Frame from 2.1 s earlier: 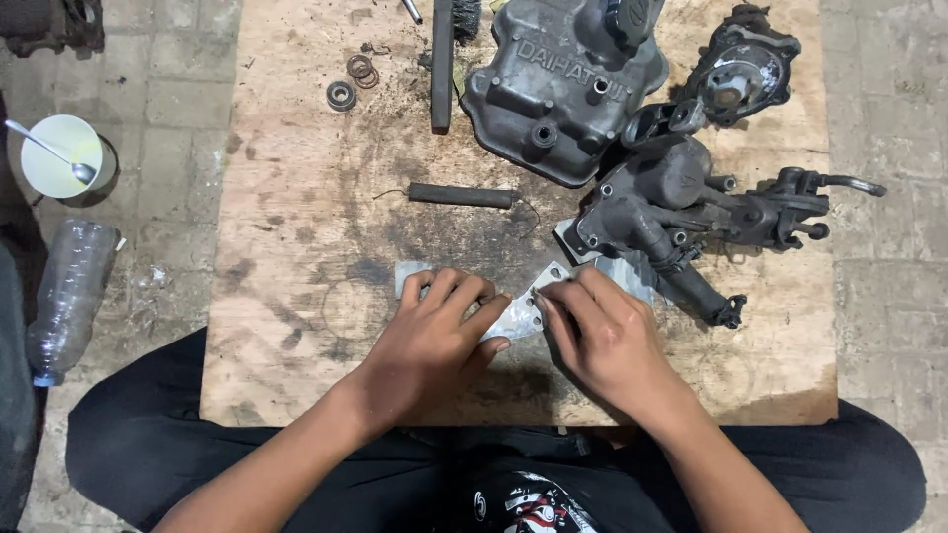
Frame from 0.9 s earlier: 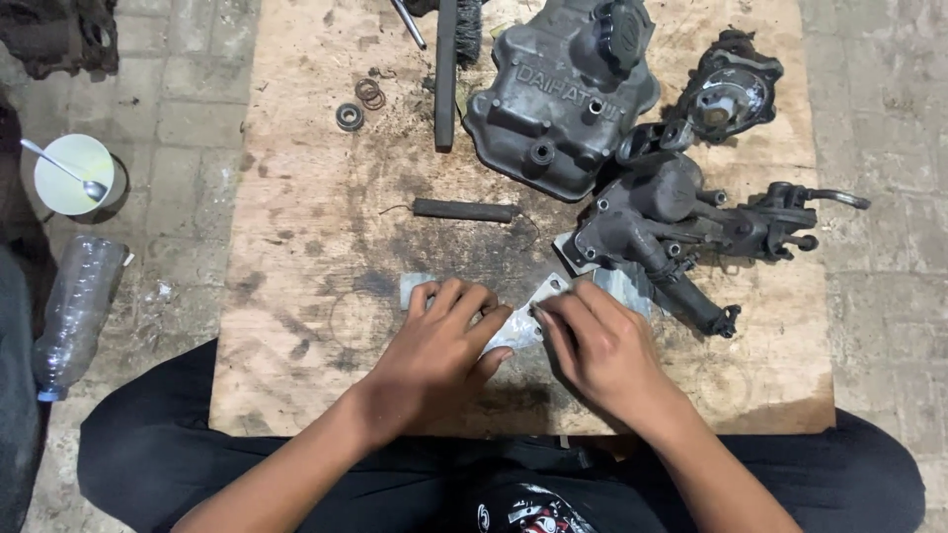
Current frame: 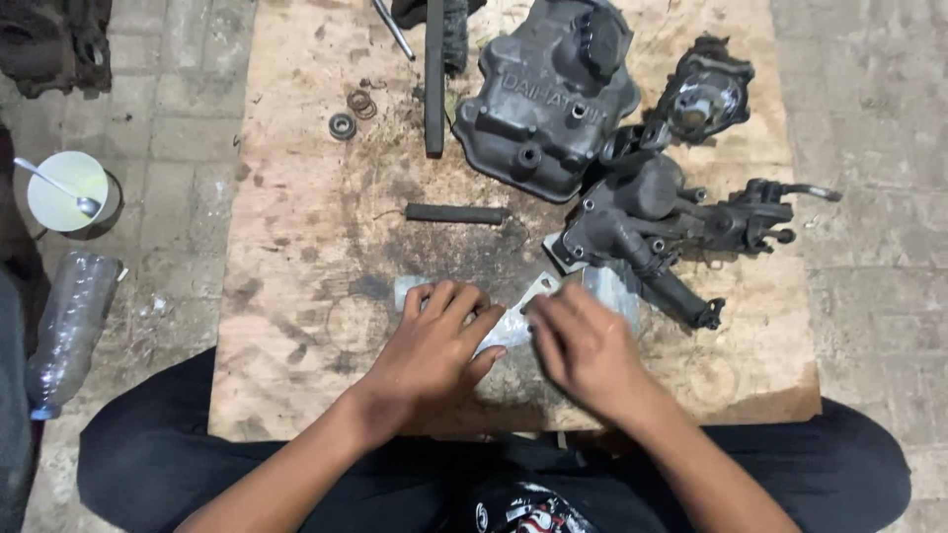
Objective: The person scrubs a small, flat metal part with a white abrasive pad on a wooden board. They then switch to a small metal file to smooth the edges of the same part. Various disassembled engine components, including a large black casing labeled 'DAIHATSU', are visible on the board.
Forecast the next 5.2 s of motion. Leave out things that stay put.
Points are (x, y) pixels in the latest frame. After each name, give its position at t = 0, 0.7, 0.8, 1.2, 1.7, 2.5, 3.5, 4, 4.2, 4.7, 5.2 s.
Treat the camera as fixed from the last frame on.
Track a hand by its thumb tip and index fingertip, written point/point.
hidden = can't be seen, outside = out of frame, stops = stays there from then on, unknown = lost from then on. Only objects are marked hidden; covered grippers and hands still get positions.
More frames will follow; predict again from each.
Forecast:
small folded abrasive scrap: hidden hidden hidden hidden (565, 282) (546, 291) hidden hidden hidden hidden hidden
left hand: (495, 351)/(499, 314) (492, 352)/(495, 317) (494, 354)/(497, 317) (491, 349)/(496, 314) (507, 347)/(500, 308) (495, 329)/(487, 313) (476, 332)/(466, 338) (482, 335)/(474, 338) (487, 335)/(477, 339) stops
right hand: (535, 315)/(532, 310) (554, 304)/(556, 300) (553, 306)/(551, 306) (544, 322)/(541, 320) (573, 287)/(569, 288) (549, 298)/(544, 292) (544, 303)/(536, 301) (524, 321)/(520, 313) (528, 311)/(521, 302) (537, 300)/(530, 294) (541, 299)/(534, 293)

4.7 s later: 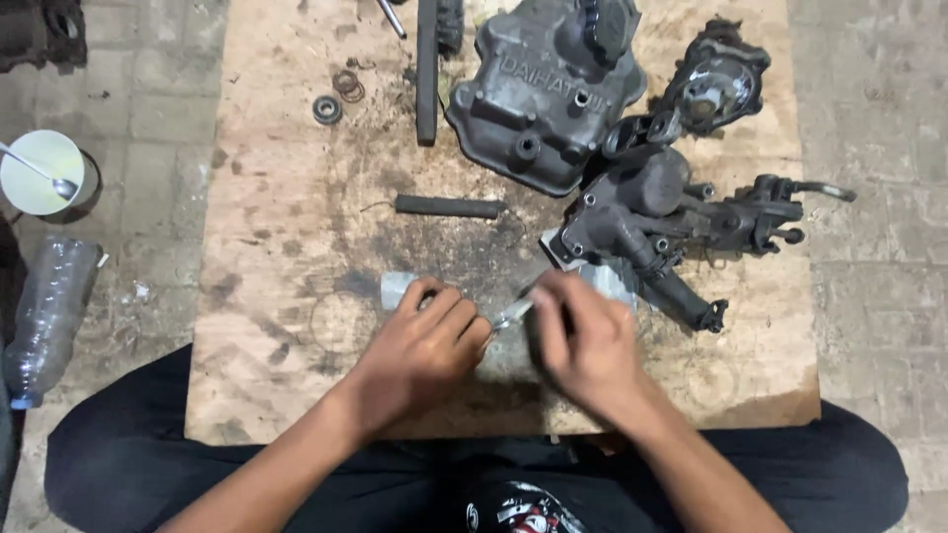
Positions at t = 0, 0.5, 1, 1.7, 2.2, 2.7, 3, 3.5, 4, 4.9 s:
flat silver metal bracket with holes: (507, 315) (508, 317) (505, 318) (349, 178) (484, 306) (506, 314) (504, 308) stops
large gray sandpaper sheet: (610, 287) (610, 287) (610, 287) (610, 287) (634, 302) (624, 295) (622, 289) (642, 281) (640, 273) (638, 272)
small flat metal file blade: hidden hidden hidden hidden hidden hidden hidden (622, 304) (629, 297) (644, 292)
left hand: (486, 324)/(474, 333) (488, 330)/(474, 333) (484, 331)/(466, 338) (342, 211)/(332, 245) (465, 318)/(442, 324) (477, 327)/(463, 326) (478, 325)/(466, 322) (477, 326)/(467, 323) stops
right hand: (538, 295)/(530, 288) (543, 293)/(535, 287) (557, 284)/(554, 278) (462, 302)/(479, 294) (663, 341)/(662, 332) (642, 355)/(649, 322) (637, 350)/(655, 318) (666, 330)/(672, 315) (655, 345)/(643, 323) (660, 314)/(676, 304)

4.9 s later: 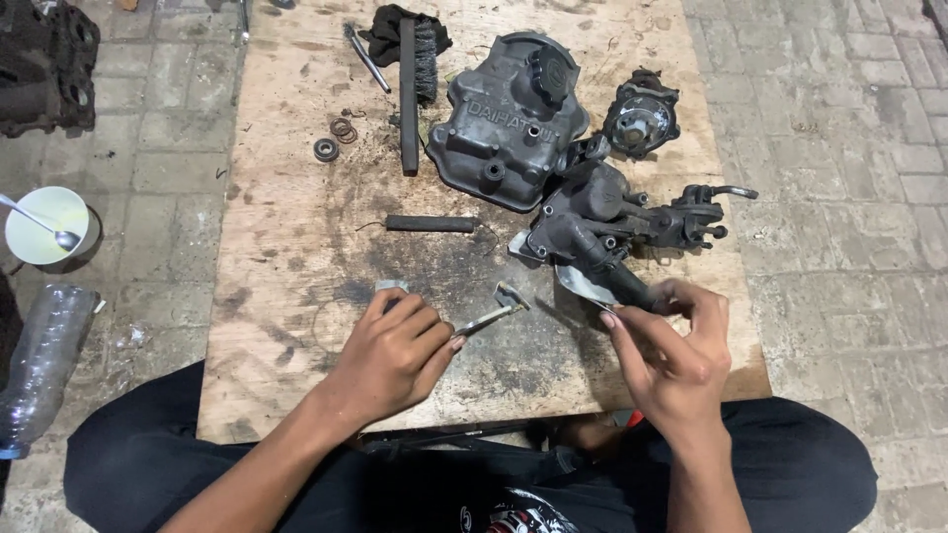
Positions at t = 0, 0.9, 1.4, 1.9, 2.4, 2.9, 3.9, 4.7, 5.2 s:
flat silver metal bracket with holes: (478, 321) (481, 347) stops
large gray sandpaper sheet: (587, 287) (574, 319) stops
small flat metal file blade: (591, 302) (512, 333) (512, 334) (511, 336) (512, 334) (510, 353) (500, 352) stops
left hand: (455, 337)/(449, 344) (459, 364)/(451, 370) (459, 351)/(442, 372) (456, 349)/(445, 370) (457, 352)/(442, 373) (456, 361)/(446, 373) (463, 361)/(445, 369) (458, 366)/(450, 370) (456, 369)/(448, 375)
right hand: (606, 320)/(617, 309) (521, 342)/(513, 317) (526, 338)/(511, 327) (523, 347)/(512, 324) (528, 338)/(516, 322) (525, 360)/(518, 348) (510, 340)/(506, 350) (508, 351)/(503, 351) (510, 353)/(502, 351)

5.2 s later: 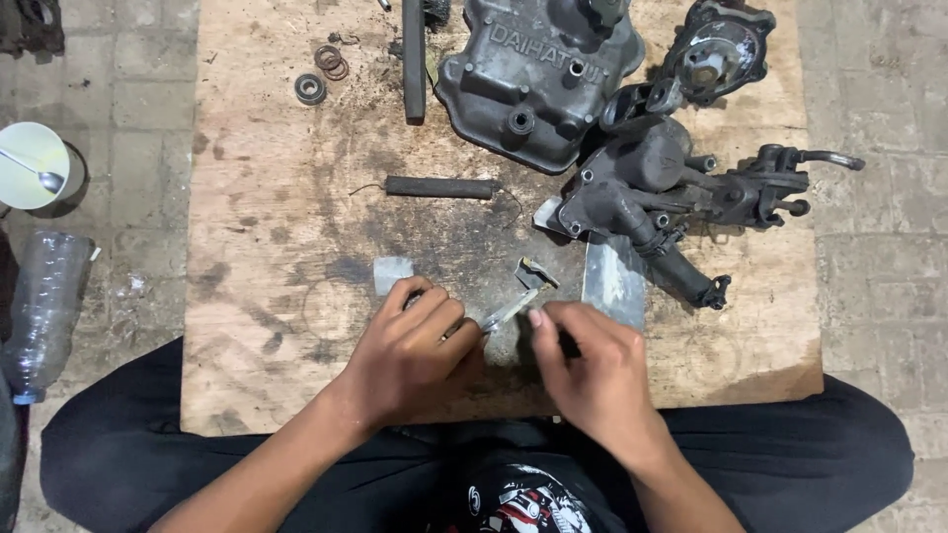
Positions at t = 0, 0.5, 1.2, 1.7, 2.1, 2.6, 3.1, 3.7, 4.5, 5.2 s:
right hand: (540, 319)/(531, 316) (542, 306)/(538, 321) (542, 318)/(537, 317) (539, 318)/(530, 317) (543, 319)/(536, 314) (535, 327)/(526, 321) (523, 334)/(523, 333) (537, 321)/(529, 325) stops

